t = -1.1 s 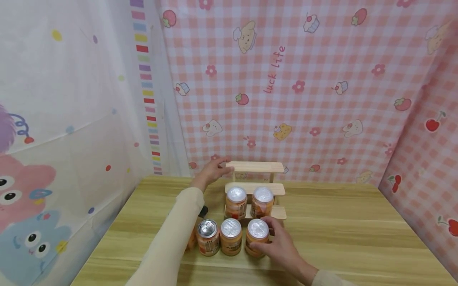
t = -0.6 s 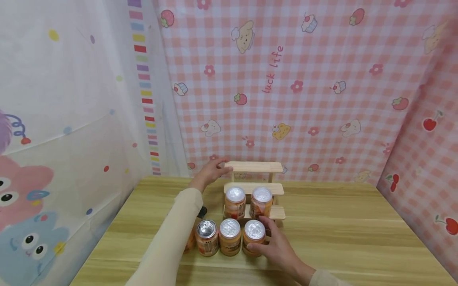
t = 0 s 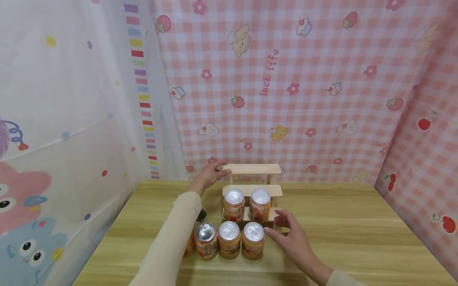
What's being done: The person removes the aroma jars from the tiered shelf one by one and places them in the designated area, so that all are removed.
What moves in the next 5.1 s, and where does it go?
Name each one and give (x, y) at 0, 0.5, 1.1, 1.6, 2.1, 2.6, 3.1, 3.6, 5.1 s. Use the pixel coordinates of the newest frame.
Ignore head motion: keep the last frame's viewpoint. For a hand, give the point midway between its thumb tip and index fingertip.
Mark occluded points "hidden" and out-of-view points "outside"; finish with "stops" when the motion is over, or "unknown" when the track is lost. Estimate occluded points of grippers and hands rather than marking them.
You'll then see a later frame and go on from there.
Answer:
orange aroma jar with silver lid: (260, 204) (260, 204) (260, 204) (260, 204) (270, 203) (285, 222) (280, 239) stops
orange aroma jar with silver lid: (233, 205) (233, 205) (233, 205) (233, 205) (233, 205) (233, 205) (233, 205) (233, 205) (268, 176)
right hand: (267, 214) (273, 190) (263, 191) (257, 195) (267, 194) (280, 214) (276, 230) (267, 199) (266, 169)

